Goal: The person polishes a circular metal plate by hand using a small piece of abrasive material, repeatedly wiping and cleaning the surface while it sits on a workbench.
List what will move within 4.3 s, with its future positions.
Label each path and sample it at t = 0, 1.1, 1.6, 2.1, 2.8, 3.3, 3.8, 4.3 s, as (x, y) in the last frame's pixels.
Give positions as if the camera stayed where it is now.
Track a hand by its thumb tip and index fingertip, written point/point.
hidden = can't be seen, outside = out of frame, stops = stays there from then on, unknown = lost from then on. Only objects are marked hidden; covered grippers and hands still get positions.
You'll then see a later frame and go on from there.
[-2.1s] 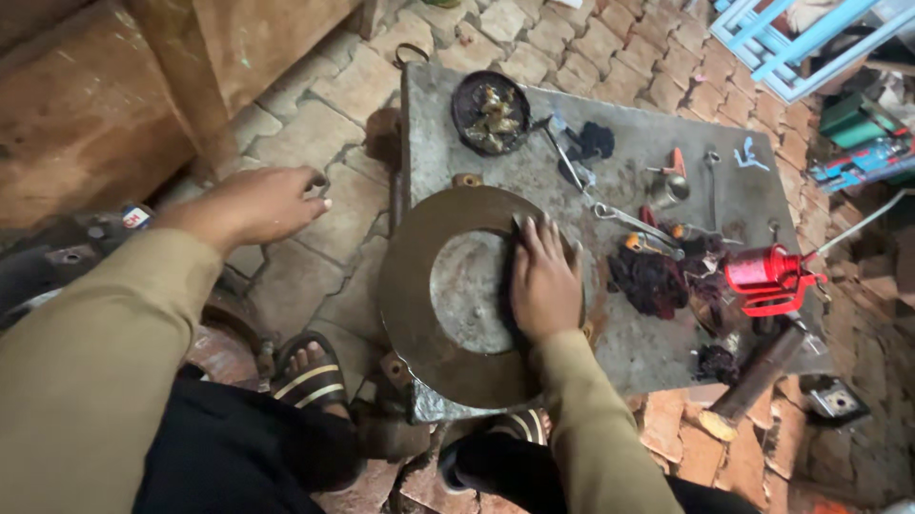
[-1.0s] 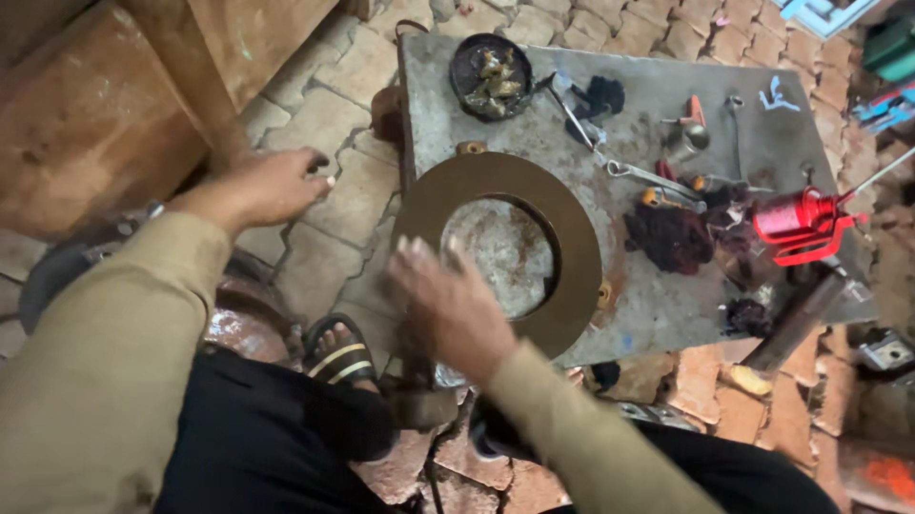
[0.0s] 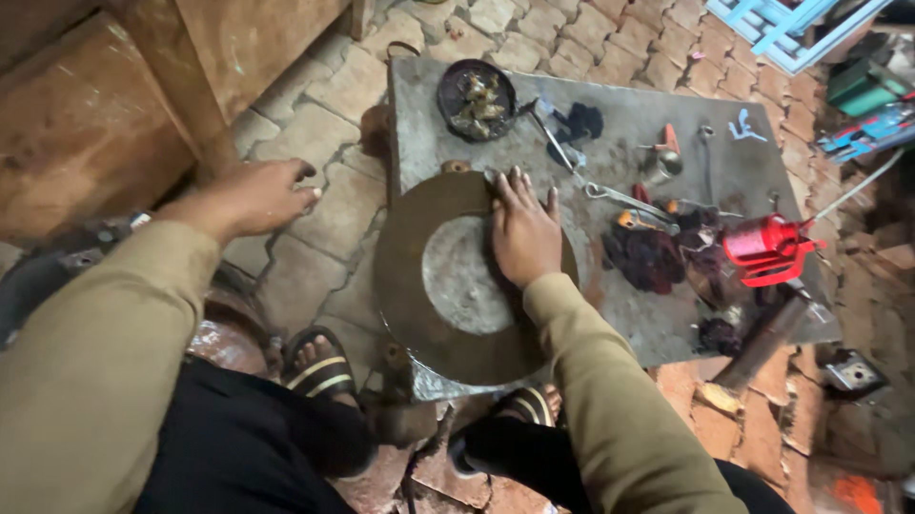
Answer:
small grey piece of sandpaper: (496, 181) (511, 182) (468, 193) (403, 237) (487, 197) (550, 224) (539, 288) (545, 265)
left hand: (313, 193)/(306, 171) (326, 188)/(314, 174) (326, 189)/(317, 169) (328, 187)/(319, 166) (331, 187)/(317, 172) (412, 196)/(410, 166) (411, 202)/(403, 189) (416, 206)/(413, 201)
right hand: (480, 216)/(475, 180) (486, 218)/(481, 185) (463, 233)/(461, 196) (435, 263)/(424, 227) (497, 234)/(497, 198) (551, 254)/(555, 220) (541, 315)/(550, 281) (548, 295)/(555, 263)

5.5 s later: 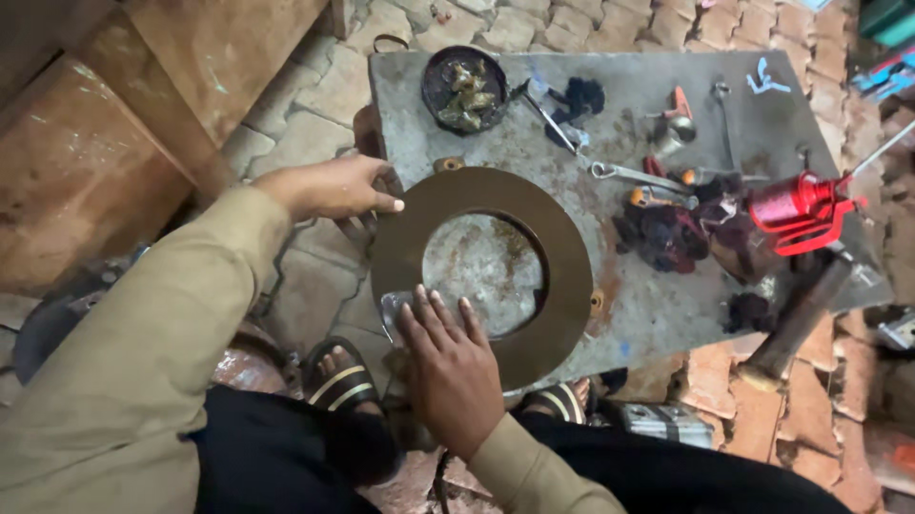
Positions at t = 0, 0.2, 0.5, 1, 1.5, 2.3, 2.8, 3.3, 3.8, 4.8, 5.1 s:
small grey piece of sandpaper: (396, 313) (465, 362) (496, 372) (504, 362) (560, 300) (471, 171) (403, 207) (370, 295) (397, 245) (503, 371) (428, 356)
left hand: (399, 210)/(396, 198) (400, 210)/(396, 200) (400, 206)/(398, 197) (400, 205)/(397, 200) (404, 201)/(401, 195) (395, 202)/(397, 197) (383, 192)/(392, 190) (390, 191)/(393, 191) (396, 197)/(401, 201) (405, 212)/(392, 199) (410, 205)/(392, 201)
right hand: (410, 365)/(411, 317) (480, 398)/(470, 355) (520, 396)/(518, 355) (516, 392)/(517, 352) (562, 342)/(565, 301) (470, 200)/(472, 168) (429, 243)/(421, 204) (409, 313)/(387, 279) (430, 286)/(410, 250) (509, 401)/(503, 359) (461, 398)/(453, 355)

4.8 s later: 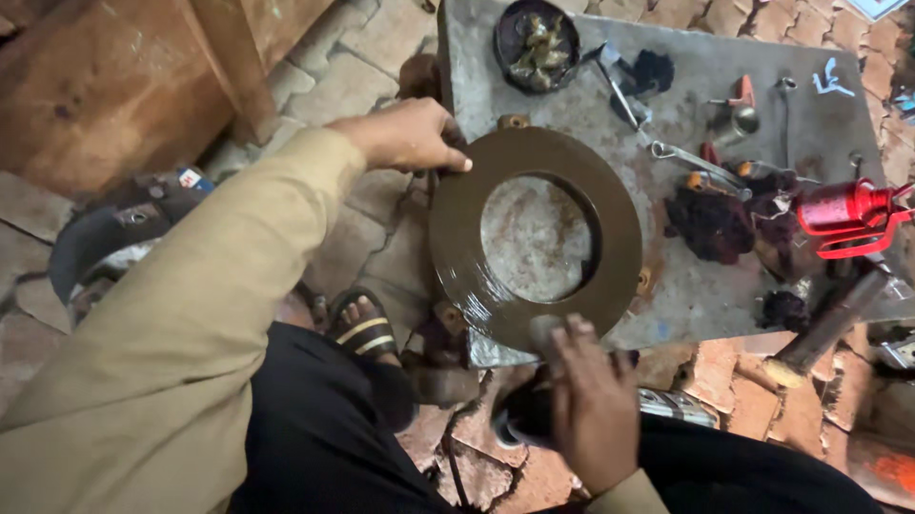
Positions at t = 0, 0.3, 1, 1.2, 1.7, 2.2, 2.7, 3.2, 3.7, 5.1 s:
small grey piece of sandpaper: (546, 333) (473, 308) (426, 197) (509, 142) (433, 192) (557, 137) (504, 141) (466, 172) (533, 129) (500, 150)
left hand: (466, 162)/(451, 148) (475, 156)/(452, 150) (464, 127)/(451, 129) (419, 98)/(412, 96) (360, 146)/(355, 138) (362, 151)/(358, 135) (364, 153)/(360, 136) (366, 154)/(360, 134) (362, 156)/(360, 138) (358, 167)/(351, 145)
right hand: (548, 362)/(548, 321) (500, 353)/(498, 311) (449, 231)/(448, 193) (497, 183)/(498, 148) (487, 210)/(473, 173) (542, 174)/(545, 143) (521, 182)/(521, 141) (486, 212)/(504, 157) (494, 180)/(524, 125) (472, 190)/(514, 135)

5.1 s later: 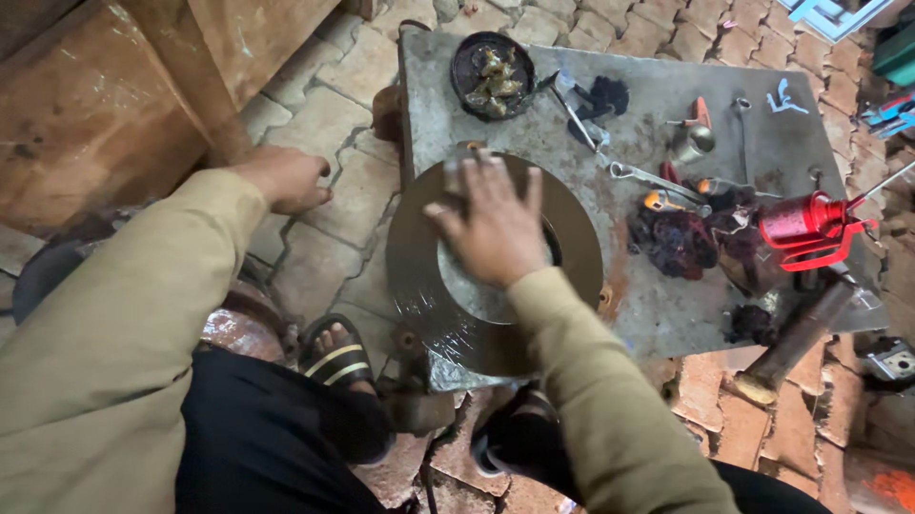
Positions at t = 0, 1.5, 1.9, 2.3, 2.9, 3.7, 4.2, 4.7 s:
small grey piece of sandpaper: (457, 174) (406, 274) (555, 217) (395, 272) (507, 338) (514, 342) (555, 203) (418, 206)
left hand: (326, 197)/(320, 176) (314, 201)/(309, 177) (313, 190)/(307, 168) (333, 196)/(323, 176) (318, 193)/(311, 175) (323, 185)/(317, 166) (320, 189)/(317, 165) (346, 200)/(338, 179)
right hand: (432, 214)/(471, 159) (390, 348)/(429, 267) (520, 263)/(561, 212) (377, 352)/(410, 270) (472, 397)/(518, 323) (479, 404)/(526, 326) (522, 242)/(563, 193) (410, 274)/(439, 204)

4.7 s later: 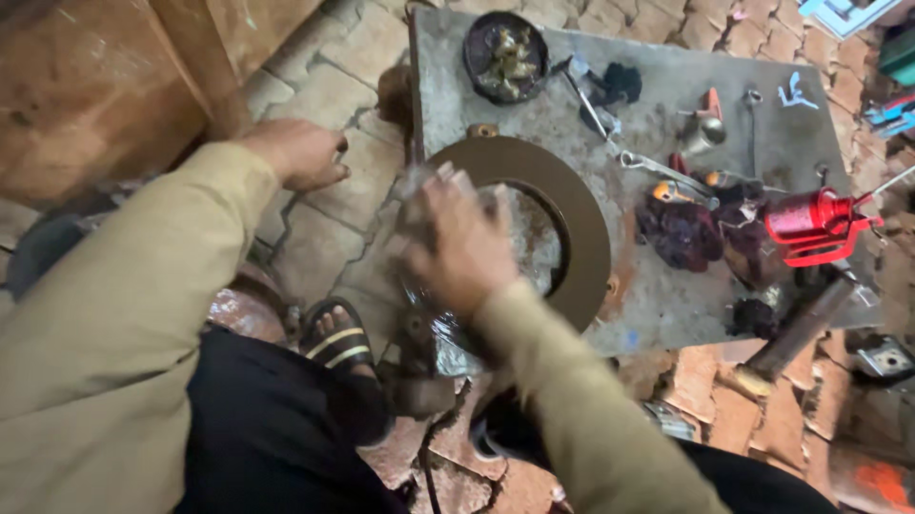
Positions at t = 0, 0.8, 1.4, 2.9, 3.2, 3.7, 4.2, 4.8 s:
small grey piece of sandpaper: (417, 186) (443, 159) (415, 293) (475, 314) (440, 161) (469, 313) (568, 196) (456, 157)
left hand: (342, 177)/(334, 154) (327, 175)/(321, 153) (318, 163)/(310, 141) (315, 173)/(311, 148) (318, 162)/(312, 136) (313, 175)/(307, 154) (316, 173)/(315, 148) (318, 171)/(314, 145)
right hand: (408, 256)/(439, 185) (418, 213)/(460, 149) (393, 376)/(439, 287) (442, 370)/(492, 304) (415, 218)/(455, 154) (433, 377)/(489, 304) (531, 231)/(576, 189) (429, 201)/(471, 145)

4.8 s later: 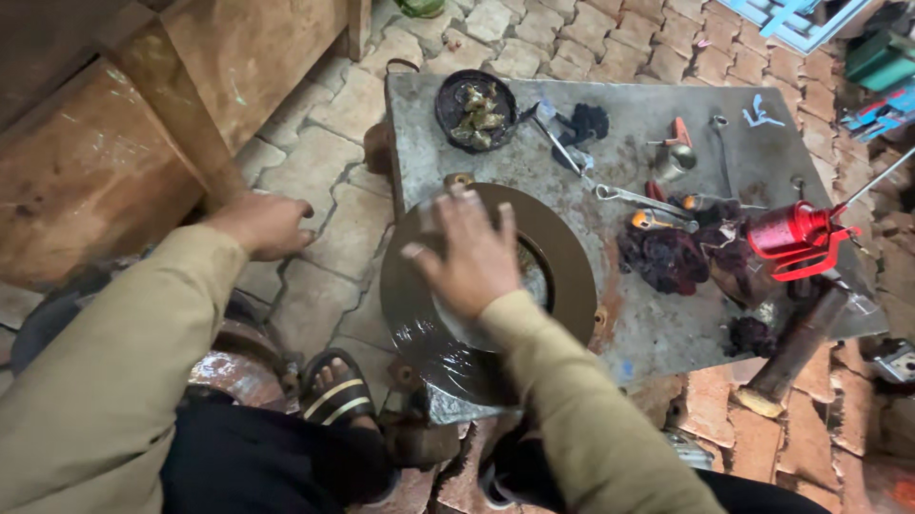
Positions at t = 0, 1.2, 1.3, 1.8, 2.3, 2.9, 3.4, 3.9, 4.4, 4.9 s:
small grey piece of sandpaper: (435, 214) (507, 363) (415, 353) (555, 264) hidden hidden hidden hidden (585, 193) (412, 226)
left hand: (310, 238)/(307, 214) (323, 233)/(317, 216) (323, 230)/(317, 215) (319, 227)/(315, 207) (338, 187)/(335, 171) (341, 130)/(338, 116) outside outside (306, 91)/(304, 76) (323, 226)/(320, 209)
right hand: (412, 258)/(449, 201) (460, 418)/(513, 338) (393, 426)/(437, 336) (515, 310)/(565, 259) (432, 278)/(469, 199) (471, 174)/(516, 105) unknown

